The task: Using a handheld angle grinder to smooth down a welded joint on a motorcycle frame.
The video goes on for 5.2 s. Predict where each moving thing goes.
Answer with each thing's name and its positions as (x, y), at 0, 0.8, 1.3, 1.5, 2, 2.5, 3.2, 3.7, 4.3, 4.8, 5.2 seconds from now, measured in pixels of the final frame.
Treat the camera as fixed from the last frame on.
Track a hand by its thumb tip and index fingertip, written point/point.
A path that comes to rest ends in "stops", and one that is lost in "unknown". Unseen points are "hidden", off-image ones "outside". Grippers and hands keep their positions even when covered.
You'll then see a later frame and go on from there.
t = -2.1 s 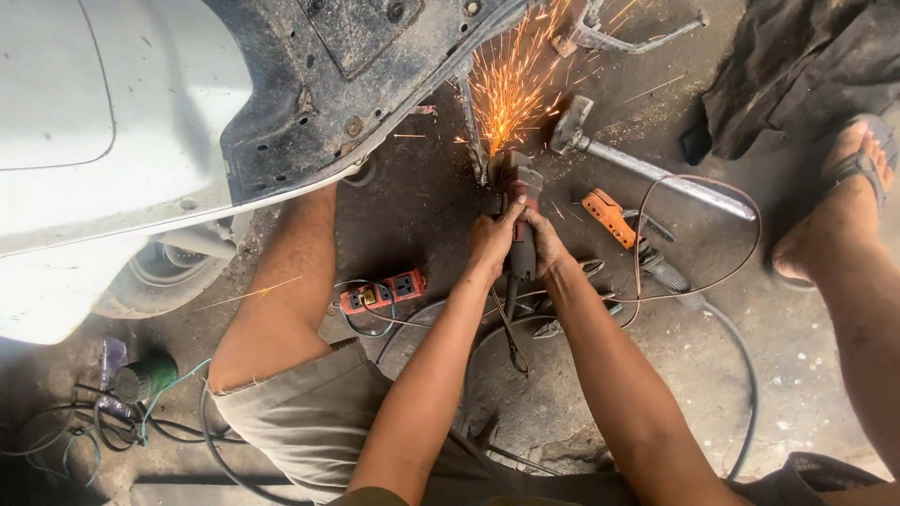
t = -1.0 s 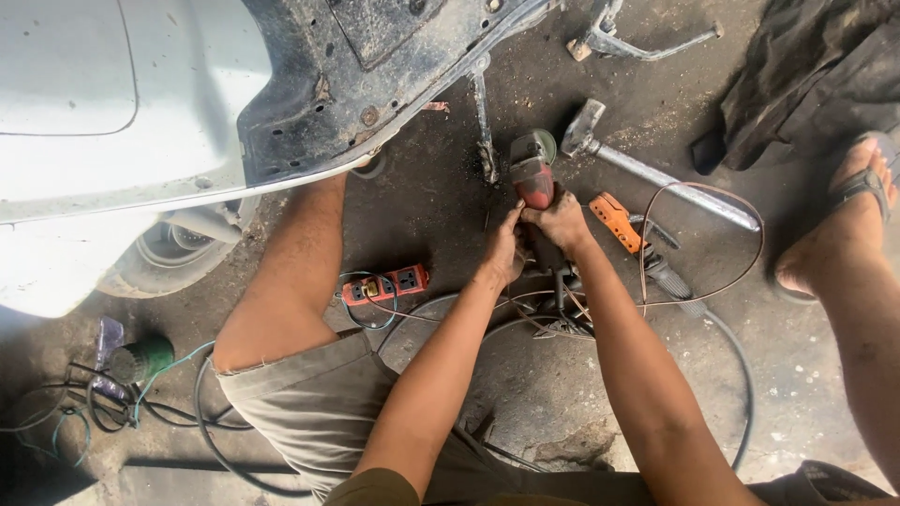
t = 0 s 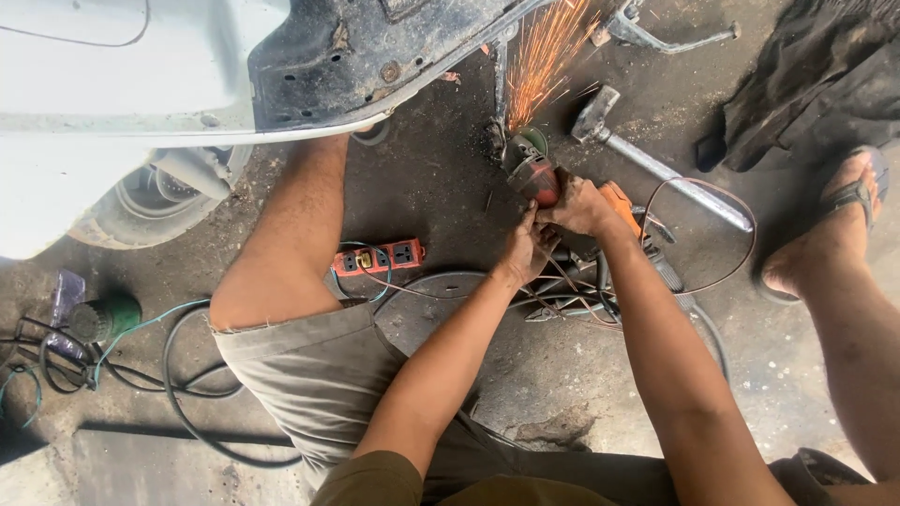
red and black angle grinder: (543, 188) (541, 209) (548, 198) (545, 193) (550, 185) (547, 198) (517, 225) (517, 217) (533, 214) (525, 229) (512, 215)
left hand: (534, 199)/(546, 211) (532, 221)/(549, 230) (538, 213)/(552, 219) (536, 205)/(549, 213) (545, 201)/(557, 199) (544, 219)/(556, 217) (514, 226)/(523, 230) (511, 221)/(525, 225) (530, 223)/(550, 221) (526, 224)/(537, 229) (511, 216)/(528, 219)
right hand: (540, 233)/(551, 202) (541, 251)/(550, 215) (548, 234)/(562, 215) (546, 227)/(563, 211) (537, 219)/(570, 191) (541, 235)/(570, 218) (502, 262)/(521, 228) (512, 250)/(528, 218) (526, 249)/(549, 214) (543, 252)/(562, 233) (537, 236)/(555, 224)

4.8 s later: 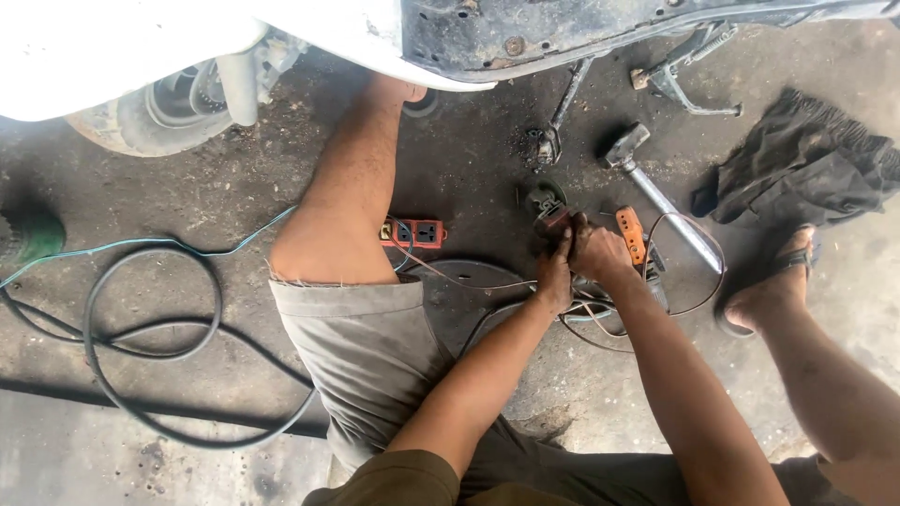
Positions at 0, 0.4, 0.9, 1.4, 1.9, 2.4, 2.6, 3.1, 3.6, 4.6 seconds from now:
red and black angle grinder: (560, 229) (551, 214) (568, 212) (567, 221) (571, 213) (558, 215) (562, 213) (577, 214) (575, 190) (544, 221)
left hand: (577, 222)/(573, 231) (563, 213)/(568, 219) (584, 211)/(586, 220) (589, 224)/(559, 225) (582, 225)/(550, 220) (570, 223)/(539, 217) (574, 223)/(542, 216) (589, 223)/(557, 217) (598, 198)/(562, 193) (553, 227)/(526, 220)
right hand: (571, 254)/(584, 241) (568, 238)/(580, 231) (583, 229)/(593, 222) (552, 242)/(558, 239) (559, 226)/(550, 237) (553, 224)/(543, 233) (553, 224)/(544, 232) (568, 223)/(557, 228) (566, 204)/(557, 206) (540, 229)/(539, 233)

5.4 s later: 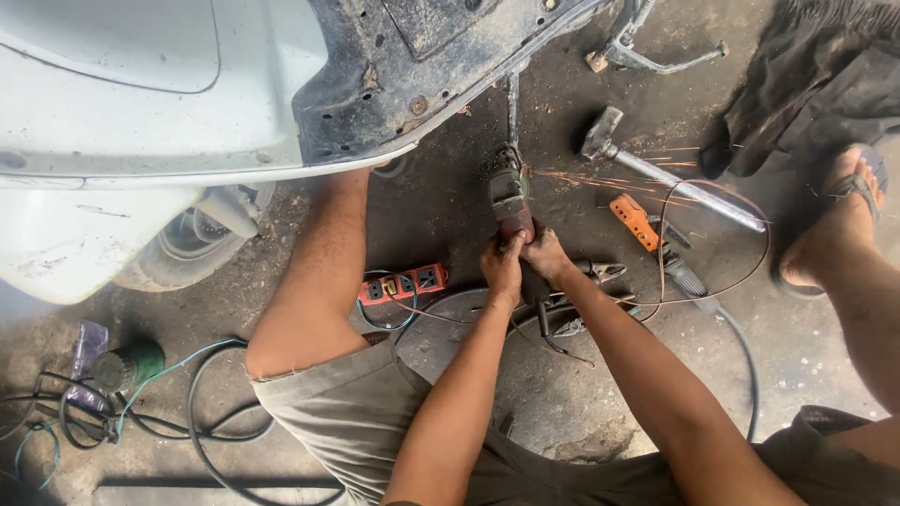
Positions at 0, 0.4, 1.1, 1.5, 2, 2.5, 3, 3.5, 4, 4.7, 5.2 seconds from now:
red and black angle grinder: (516, 225) (513, 223) (509, 218) (512, 219) (508, 220) (505, 221) (504, 219) (511, 227) (541, 220) (540, 216) (548, 215)
left hand: (526, 229)/(508, 227) (522, 229)/(503, 226) (520, 226)/(501, 224) (524, 227)/(505, 224) (518, 231)/(499, 224) (517, 230)/(498, 224) (516, 224)/(498, 221) (520, 237)/(504, 232) (550, 235)/(530, 228) (552, 223)/(531, 220) (559, 221)/(537, 220)
right hand: (499, 243)/(508, 233) (501, 241)/(508, 235) (504, 236)/(509, 236) (509, 236)/(511, 238) (499, 242)/(500, 244) (492, 243)/(501, 252) (494, 241)/(502, 242) (502, 249)/(509, 259) (524, 240)/(532, 243) (527, 231)/(531, 235) (533, 232)/(536, 237)

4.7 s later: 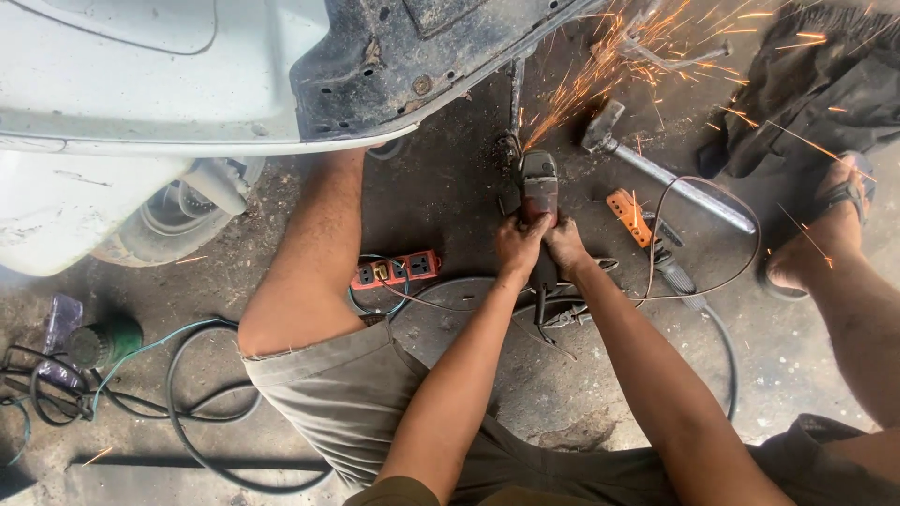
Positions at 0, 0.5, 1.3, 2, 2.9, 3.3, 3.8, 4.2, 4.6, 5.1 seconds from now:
red and black angle grinder: (539, 208) (546, 207) (544, 208) (547, 200) (550, 201) (549, 207) (555, 195) (549, 214) (540, 209) (523, 230)
left hand: (551, 215)/(528, 211) (558, 213)/(535, 211) (555, 213)/(527, 211) (561, 204)/(532, 205) (566, 213)/(539, 211) (562, 213)/(537, 212) (572, 202)/(543, 203) (562, 226)/(536, 226) (553, 222)/(526, 221) (538, 241)/(512, 238)
right hand: (525, 223)/(528, 226) (531, 224)/(533, 228) (532, 217)/(527, 226) (533, 209)/(527, 220) (535, 215)/(532, 227) (539, 217)/(537, 228) (545, 207)/(543, 213) (535, 232)/(531, 241) (517, 234)/(517, 240) (496, 261)/(502, 260)

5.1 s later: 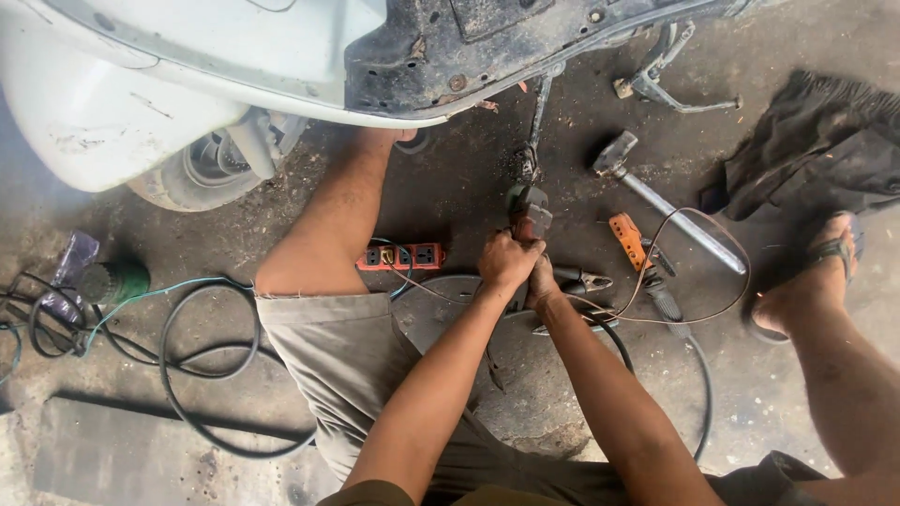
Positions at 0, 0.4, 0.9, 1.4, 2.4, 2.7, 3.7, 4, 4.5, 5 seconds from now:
red and black angle grinder: (529, 232) (534, 222) (510, 245) (521, 226) (542, 223) (530, 220) (555, 217) (537, 222) (530, 229) (541, 225)
left hand: (541, 242)/(517, 238) (546, 235)/(522, 230) (518, 248)/(505, 251) (530, 231)/(517, 233) (554, 243)/(530, 239) (543, 237)/(517, 234) (574, 241)/(541, 230) (554, 237)/(527, 236) (542, 240)/(522, 243) (549, 233)/(533, 234)
right hand: (499, 257)/(505, 260) (498, 252)/(504, 255) (496, 259)/(505, 258) (505, 244)/(514, 240) (565, 272)/(569, 269) (565, 274)/(567, 271) (588, 283)/(587, 281) (582, 287)/(580, 286) (531, 242)/(535, 244) (531, 242)/(535, 243)

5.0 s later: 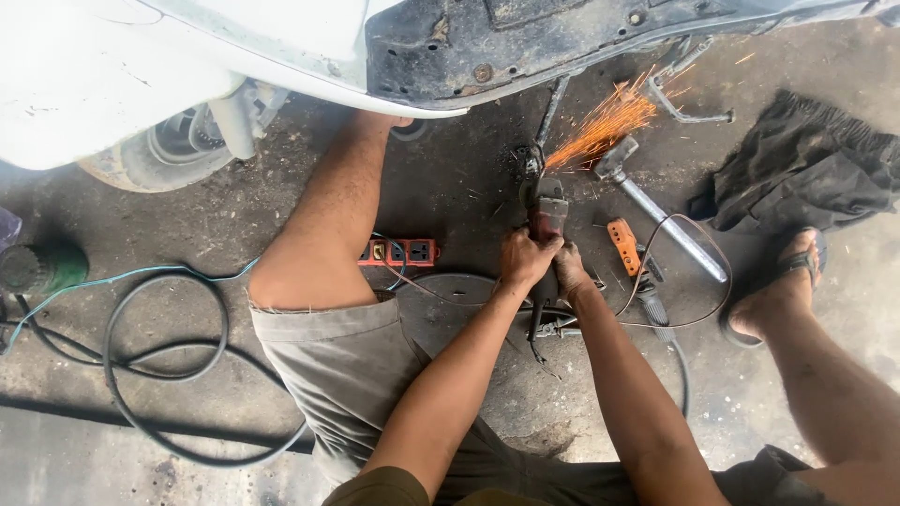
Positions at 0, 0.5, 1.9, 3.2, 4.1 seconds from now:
red and black angle grinder: (546, 228) (542, 226) (527, 229) (520, 217) (584, 258)
left hand: (558, 238)/(537, 236) (554, 233)/(534, 235) (541, 245)/(517, 236) (512, 209)/(518, 216) (587, 279)/(564, 259)
right hand: (534, 244)/(534, 244) (536, 239)/(533, 238) (511, 253)/(518, 250) (508, 222)/(529, 226) (568, 254)/(574, 255)

